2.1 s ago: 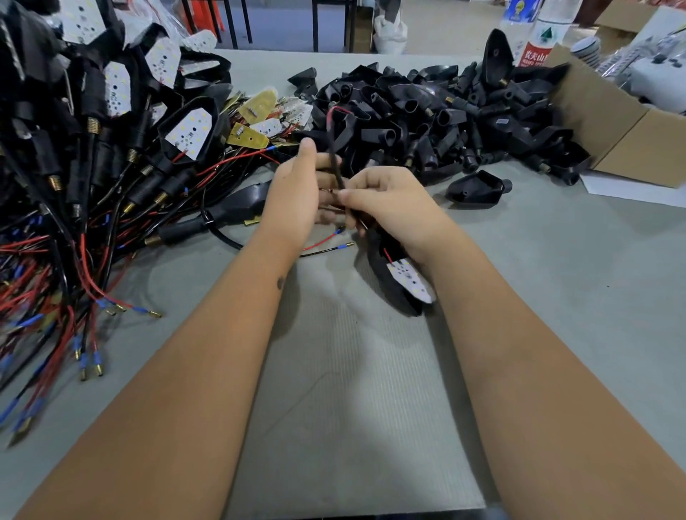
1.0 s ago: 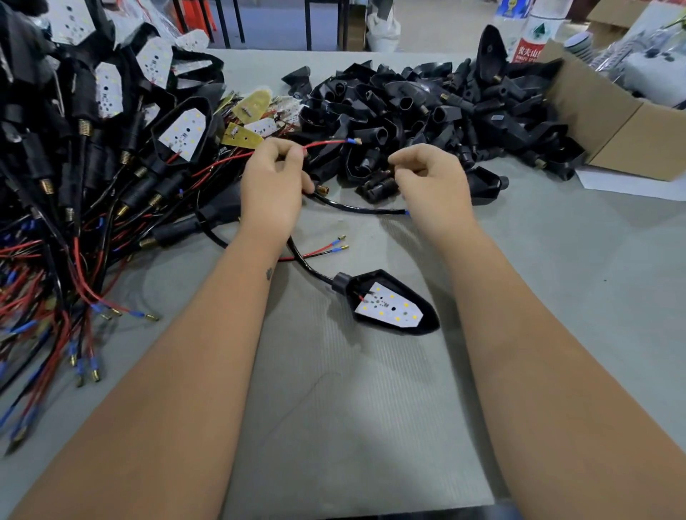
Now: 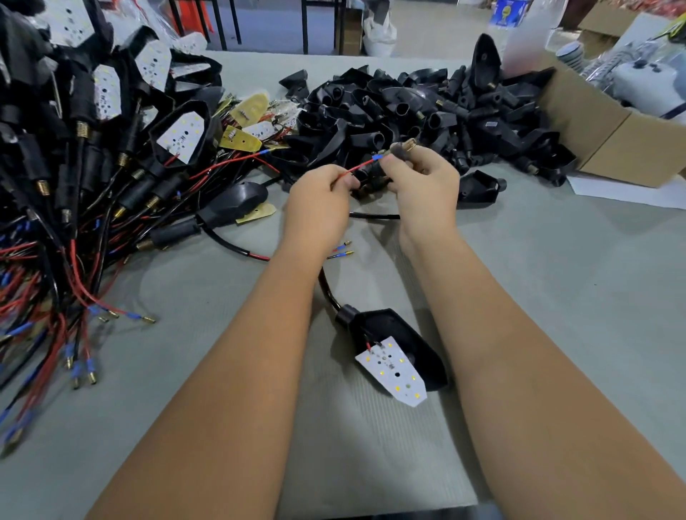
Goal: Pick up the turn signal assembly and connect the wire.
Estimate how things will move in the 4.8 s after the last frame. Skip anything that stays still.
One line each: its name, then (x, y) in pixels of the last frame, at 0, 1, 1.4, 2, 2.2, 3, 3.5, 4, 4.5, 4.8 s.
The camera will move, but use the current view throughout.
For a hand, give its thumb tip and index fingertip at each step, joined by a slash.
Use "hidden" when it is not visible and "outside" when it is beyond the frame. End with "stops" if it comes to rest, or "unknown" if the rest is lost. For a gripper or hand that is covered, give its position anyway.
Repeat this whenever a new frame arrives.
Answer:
black turn signal housing with white LED board and cable: (396, 354) (396, 362) (400, 364) (399, 364) stops
black rubber stem with brass thread: (399, 152) (396, 159) (390, 156) (387, 164) (386, 164) (361, 167) (351, 171) (354, 183) (357, 178) (351, 173)
left hand: (344, 174)/(359, 183) (347, 167)/(359, 176) (337, 164)/(348, 178) (344, 158)/(352, 168) (342, 157)/(351, 166) (332, 153)/(349, 175) (333, 157)/(335, 179) (322, 158)/(342, 180) (347, 162)/(356, 180) (339, 159)/(350, 178)
right hand: (383, 161)/(385, 156) (402, 152)/(386, 155) (397, 144)/(383, 147) (390, 153)/(385, 161) (389, 154)/(387, 164) (350, 166)/(348, 178) (364, 169)/(357, 162) (387, 158)/(378, 161) (381, 161)/(382, 160) (359, 171)/(359, 156)

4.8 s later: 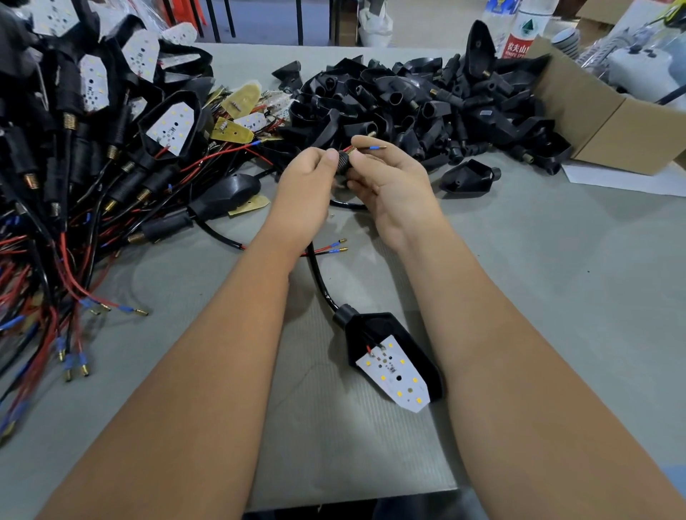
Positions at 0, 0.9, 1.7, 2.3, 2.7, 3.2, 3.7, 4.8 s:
black rubber stem with brass thread: (343, 163) (348, 166) (359, 156) (363, 153) (351, 148) (350, 157) (352, 156) (357, 156)
left hand: (331, 149)/(342, 168) (297, 138)/(307, 130) (314, 154)/(328, 152) (319, 155)/(331, 152) (320, 157)/(324, 155) (330, 159)/(337, 161) (329, 160)/(337, 161) (328, 154)/(334, 157)
right hand: (351, 160)/(351, 146) (371, 161)/(366, 149) (380, 157)/(379, 144) (385, 155)/(384, 144) (371, 148)/(376, 132) (360, 153)/(371, 141) (363, 153)/(369, 145) (365, 151)/(374, 149)

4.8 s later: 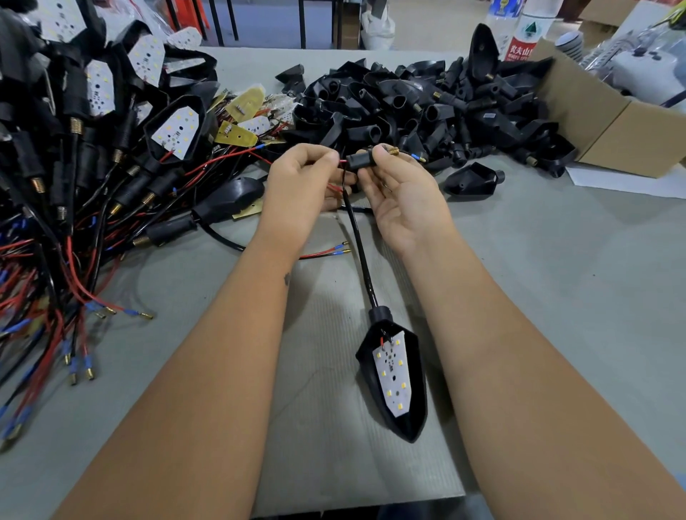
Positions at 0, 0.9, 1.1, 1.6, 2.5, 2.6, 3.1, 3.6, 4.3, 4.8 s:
black turn signal housing with white LED board and cable: (393, 375) (395, 365) (388, 353) (327, 347) (328, 349) (327, 349) (321, 367) (313, 332) (309, 324) (313, 328)
black rubber stem with brass thread: (361, 160) (368, 158) (385, 155) (394, 168) (354, 173) (355, 176) (350, 178) (374, 162) (360, 168) (368, 175)
left hand: (332, 158)/(339, 161) (347, 165)/(356, 164) (341, 175)/(354, 169) (336, 171)/(354, 171) (309, 131)/(342, 145) (315, 130)/(342, 139) (325, 131)/(331, 120) (345, 179)/(355, 180) (338, 173)/(343, 167) (355, 173)/(366, 191)
right hand: (370, 155)/(378, 153) (379, 152)/(389, 146) (409, 142)/(393, 143) (427, 145)/(405, 149) (356, 154)/(357, 161) (357, 154)/(359, 164) (348, 158)/(356, 179) (388, 147)/(384, 153) (367, 151)/(370, 157) (394, 147)/(381, 153)

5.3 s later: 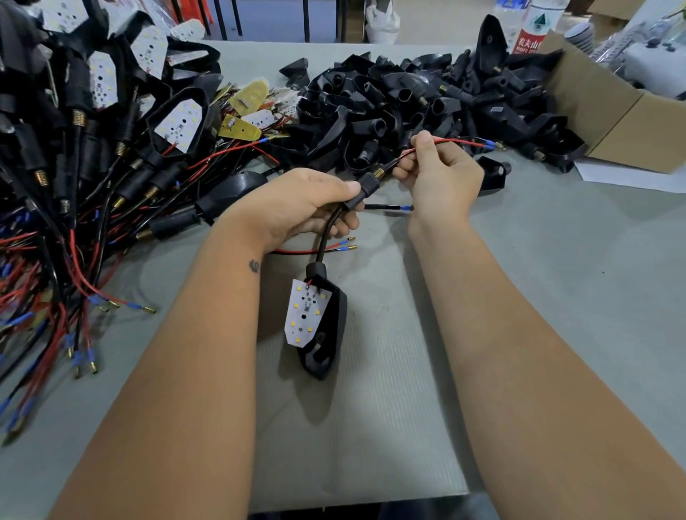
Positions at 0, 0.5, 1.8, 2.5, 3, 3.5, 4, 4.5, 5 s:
black turn signal housing with white LED board and cable: (316, 322) (299, 269) (310, 229) (314, 222) (343, 151) (340, 155) (336, 151) (329, 148) (303, 143)
black rubber stem with brass thread: (366, 185) (357, 171) (346, 161) (356, 162) (420, 147) (424, 143) (416, 146) (414, 144) (385, 141)
left hand: (355, 184)/(361, 210) (343, 170)/(351, 189) (295, 118)/(329, 170) (251, 114)/(293, 131) (325, 139)/(327, 150) (316, 150)/(328, 153) (311, 140)/(292, 142) (341, 154)/(325, 141) (304, 141)/(300, 139)
right hand: (422, 140)/(408, 150) (399, 133)/(384, 142) (321, 170)/(331, 162) (320, 182)/(347, 160) (376, 142)/(401, 136) (379, 141)/(402, 130) (371, 144)/(391, 132) (368, 144)/(384, 132) (416, 128)/(363, 133)

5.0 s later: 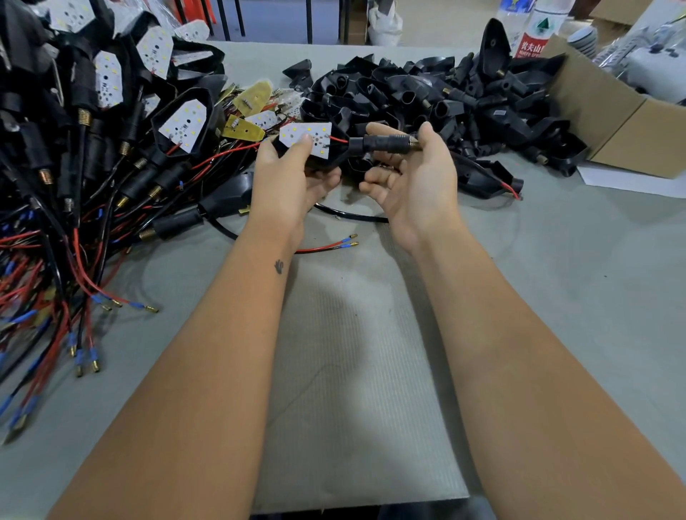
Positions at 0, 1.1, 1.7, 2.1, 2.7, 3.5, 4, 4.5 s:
black turn signal housing with white LED board and cable: (307, 144) (289, 151) (217, 86) outside (36, 55) stops
black rubber stem with brass thread: (389, 143) (363, 155) (278, 131) (1, 86) (25, 128) (48, 171) stops
black cable with blue-tipped terminals: (354, 215) (354, 215) (354, 215) (354, 215) (354, 215) (327, 206) (330, 169) (326, 117)
left hand: (307, 142)/(304, 139) (288, 157)/(279, 138) (214, 89)/(212, 89) outside outside (298, 158)/(321, 162) (291, 172)/(309, 164) (272, 159)/(273, 150)
right hand: (420, 130)/(367, 134) (392, 140)/(391, 154) (304, 148)/(311, 156) (30, 171)/(33, 160) (131, 144)/(107, 114) (354, 198)/(348, 195) (356, 177)/(359, 182) (360, 111)/(365, 151)

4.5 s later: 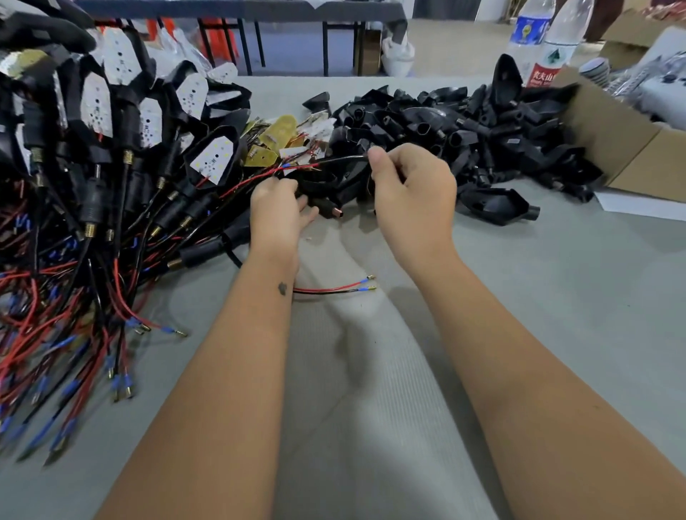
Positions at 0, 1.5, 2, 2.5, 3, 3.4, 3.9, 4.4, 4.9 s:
white and yellow LED board with cable: hidden hidden (372, 156) (382, 175) (494, 176) (524, 145) (531, 162) (541, 143) (646, 117)
black cable with blue-tipped terminals: (348, 159) hidden (375, 248) (387, 267) (401, 289) (401, 289) (401, 289) (401, 289) (413, 291)
left hand: (294, 189)/(295, 180) (281, 181)/(295, 175) (271, 170)/(281, 154) (289, 167)/(291, 155) (387, 192)/(385, 170) (377, 189)/(388, 179) (340, 182)/(329, 216) (345, 185)/(333, 217) (398, 203)/(402, 205)
right hand: (379, 147)/(383, 185) (406, 166)/(412, 191) (378, 186)/(389, 191) (343, 205)/(347, 219) (388, 176)/(374, 174) (421, 169)/(411, 158) (479, 167)/(470, 162) (482, 157)/(469, 151) (489, 144)/(456, 151)

